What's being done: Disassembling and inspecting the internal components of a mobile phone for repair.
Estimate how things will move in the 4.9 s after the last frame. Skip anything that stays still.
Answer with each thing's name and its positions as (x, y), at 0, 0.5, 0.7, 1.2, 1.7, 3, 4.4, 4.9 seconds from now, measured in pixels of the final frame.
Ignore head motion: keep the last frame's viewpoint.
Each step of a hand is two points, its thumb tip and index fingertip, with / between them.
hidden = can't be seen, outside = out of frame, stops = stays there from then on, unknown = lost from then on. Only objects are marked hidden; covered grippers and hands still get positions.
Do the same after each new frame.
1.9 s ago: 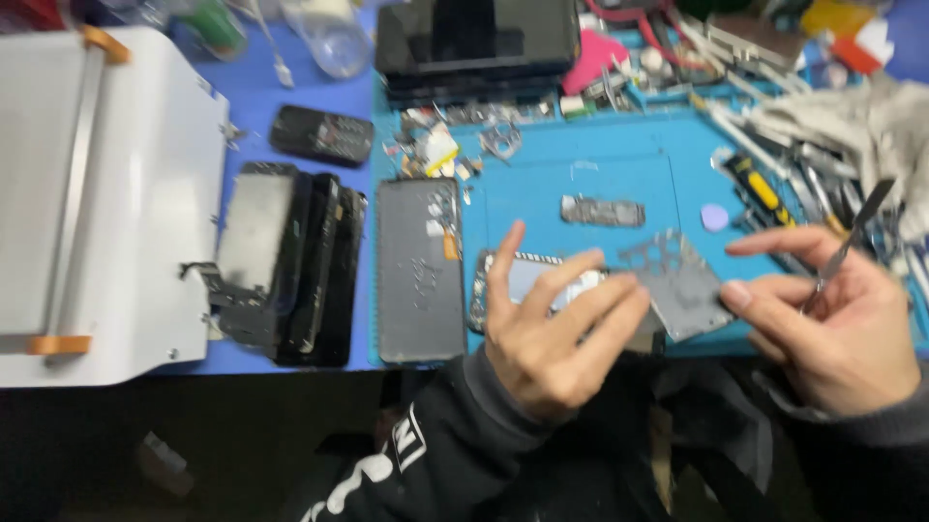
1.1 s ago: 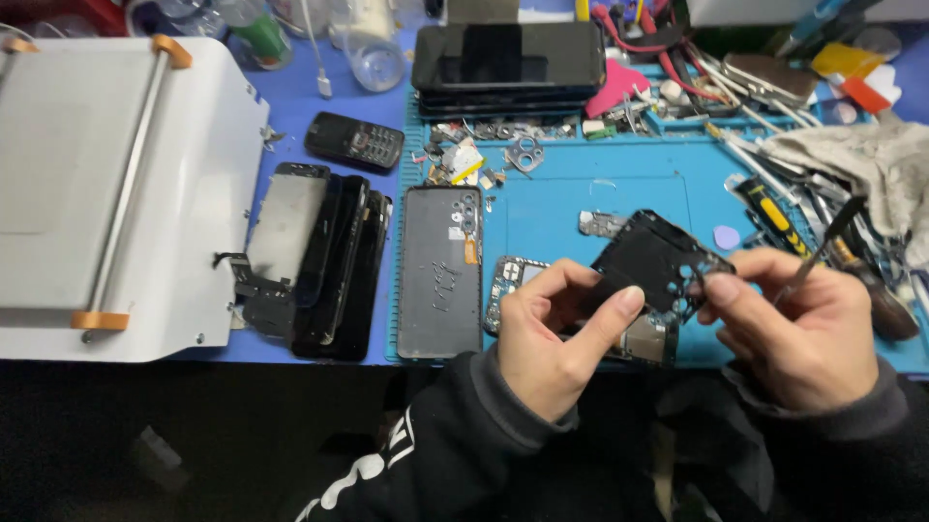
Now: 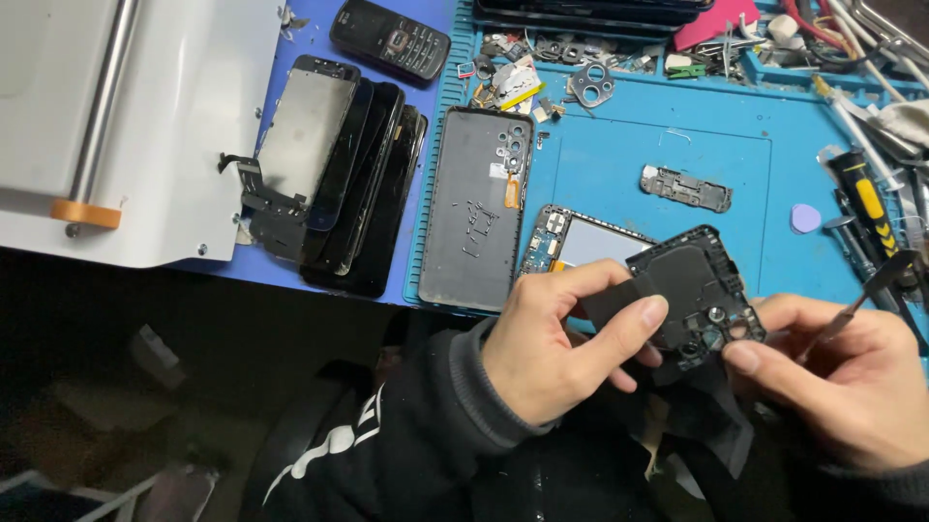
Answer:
black plastic motherboard cover: (694, 294) (460, 135) (466, 149) (473, 161) (509, 153) stops
small black speaker cover: (687, 188) (687, 188) (687, 188) (687, 188) (687, 188) (581, 141) (514, 129) (514, 129)
opened smartphone with exposed battery: (617, 265) (617, 265) (617, 265) (617, 265) (617, 265) (617, 265) (654, 282) (668, 292)
metal spudger: (842, 318) (868, 314) (872, 319) (877, 314) (917, 286) (690, 96) (817, 258) (844, 262)
left hand: (652, 307)/(657, 314) (447, 141)/(437, 159) (448, 139)/(426, 145) (459, 138)/(422, 149) (621, 335)/(614, 253) (660, 443)/(654, 417) (665, 347)/(705, 245) (645, 336)/(714, 215)
right hand: (745, 350)/(743, 341) (775, 332)/(762, 316) (782, 335)/(768, 317) (785, 333)/(771, 313) (815, 299)/(810, 267) (610, 151)/(652, 137) (827, 267)/(847, 242) (841, 269)/(866, 243)

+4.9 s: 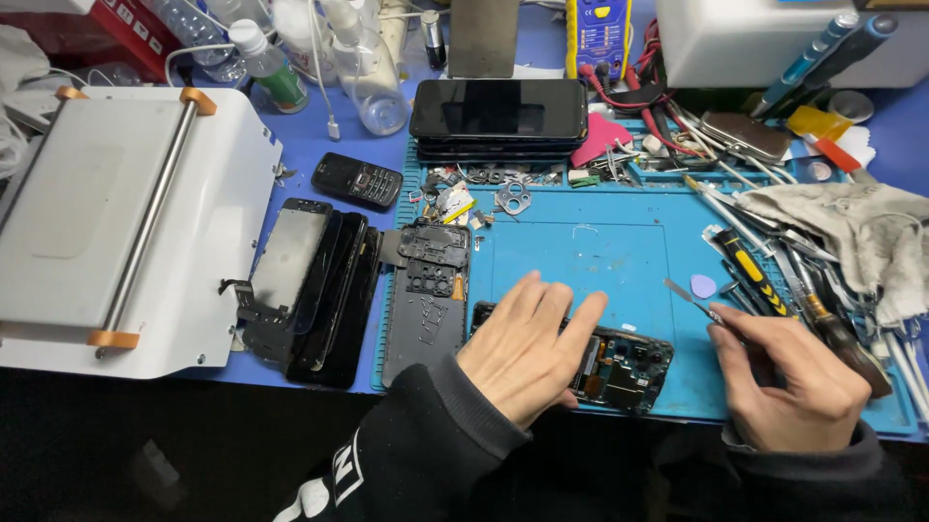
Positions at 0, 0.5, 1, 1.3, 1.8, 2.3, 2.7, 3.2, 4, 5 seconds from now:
opened smartphone with exposed battery: (575, 360) (595, 374) (560, 301) (575, 297) (581, 296) (604, 314) (599, 334) (602, 340) (594, 335) (594, 335)
metal spudger: (718, 319) (736, 309) (742, 314) (686, 313) (695, 311) (687, 274) (660, 284) (678, 293) (837, 309) (810, 336)
left hand: (571, 401)/(598, 292) (571, 359)/(578, 346) (560, 289)/(559, 260) (590, 316)/(558, 270) (603, 332)/(566, 276) (623, 491)/(647, 428) (650, 489)/(656, 456) (648, 469)/(673, 441) (647, 418)/(674, 393) (639, 372)/(649, 340)
right hand: (719, 325)/(729, 303) (732, 314)/(744, 302) (709, 329)/(705, 304) (659, 344)/(654, 313) (676, 338)/(668, 307) (672, 290)/(663, 280) (649, 299)/(643, 286) (653, 336)/(659, 295) (879, 321)/(835, 314) (754, 319)/(783, 317)

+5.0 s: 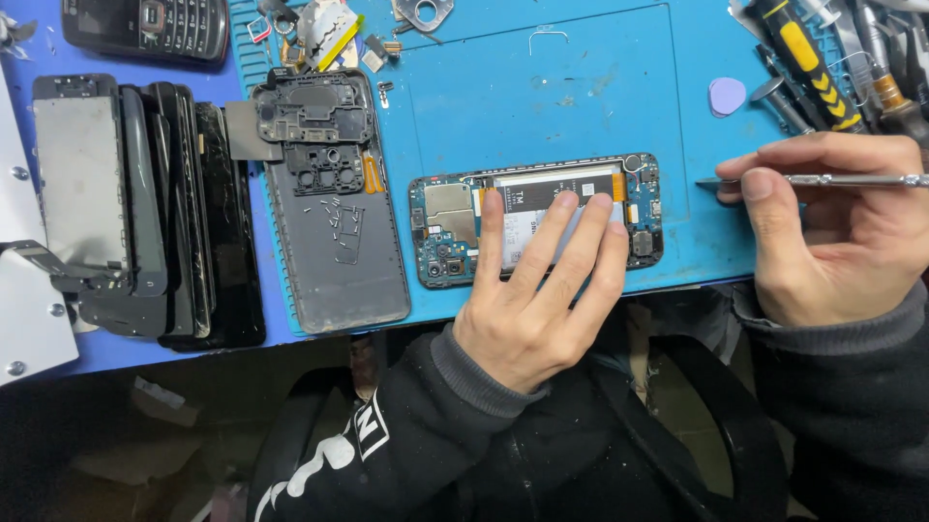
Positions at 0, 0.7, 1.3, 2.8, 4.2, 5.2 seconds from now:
left hand: (601, 266)/(614, 223) (598, 287)/(609, 238) (604, 298)/(622, 216) (601, 319)/(620, 306) (607, 318)/(604, 311) (605, 328)/(620, 307)
right hand: (756, 165)/(797, 156) (741, 180)/(760, 154) (747, 173)/(760, 157) stops

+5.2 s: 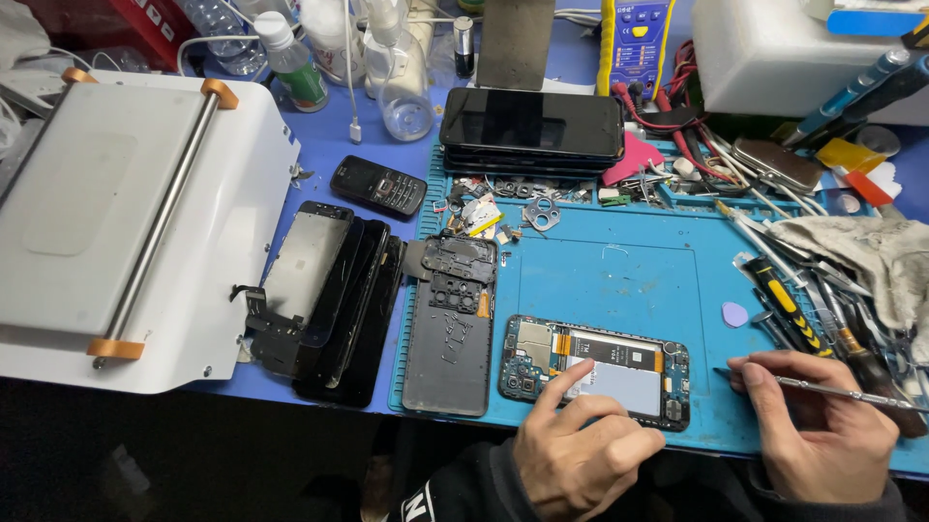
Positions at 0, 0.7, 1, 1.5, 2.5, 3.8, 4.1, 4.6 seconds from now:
left hand: (639, 462)/(652, 438) (639, 457)/(647, 444) (640, 459)/(640, 442) (635, 453)/(652, 436) (633, 455)/(667, 453) (634, 472)/(654, 464) (633, 472)/(651, 462) (639, 474)/(658, 457)

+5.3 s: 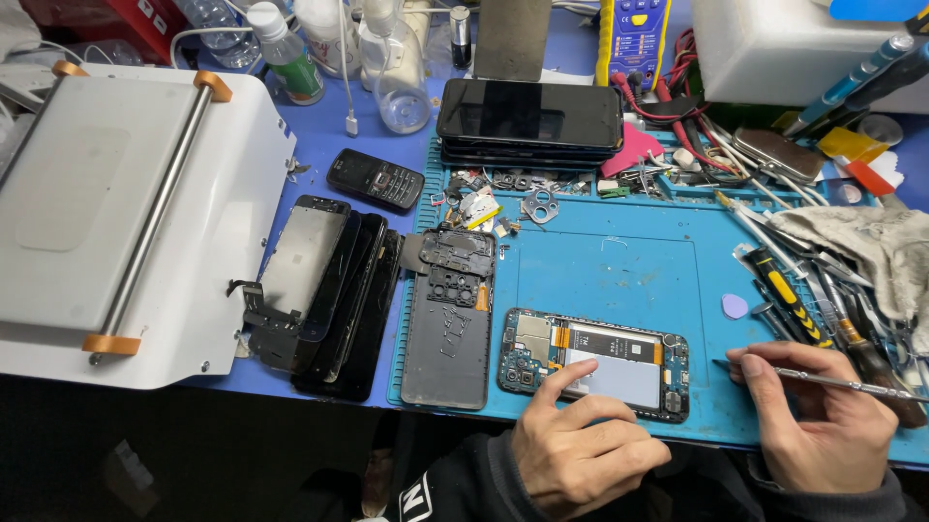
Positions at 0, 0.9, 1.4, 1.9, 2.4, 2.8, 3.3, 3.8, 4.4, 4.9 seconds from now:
left hand: (648, 465)/(659, 452) (637, 458)/(666, 455) (642, 466)/(682, 465) (632, 457)/(664, 466) (634, 476)/(669, 464) (633, 479)/(676, 460) (634, 478)/(650, 473) (629, 465)/(663, 451) (630, 459)/(641, 441) (625, 468)/(649, 467)

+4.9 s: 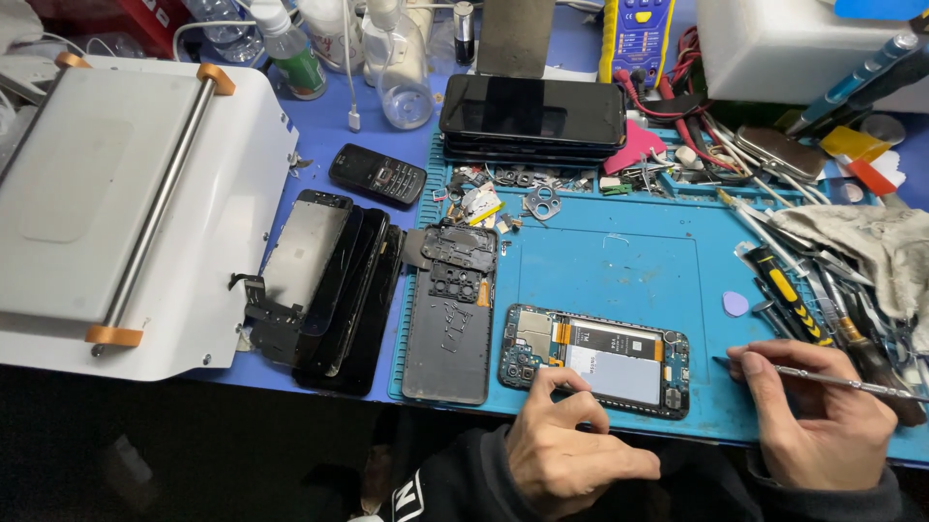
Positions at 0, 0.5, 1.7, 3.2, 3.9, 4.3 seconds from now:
left hand: (625, 468)/(649, 467) (638, 470)/(653, 465) (632, 461)/(649, 460) (633, 477)/(683, 467) (652, 480)/(655, 470) (631, 464)/(660, 464)

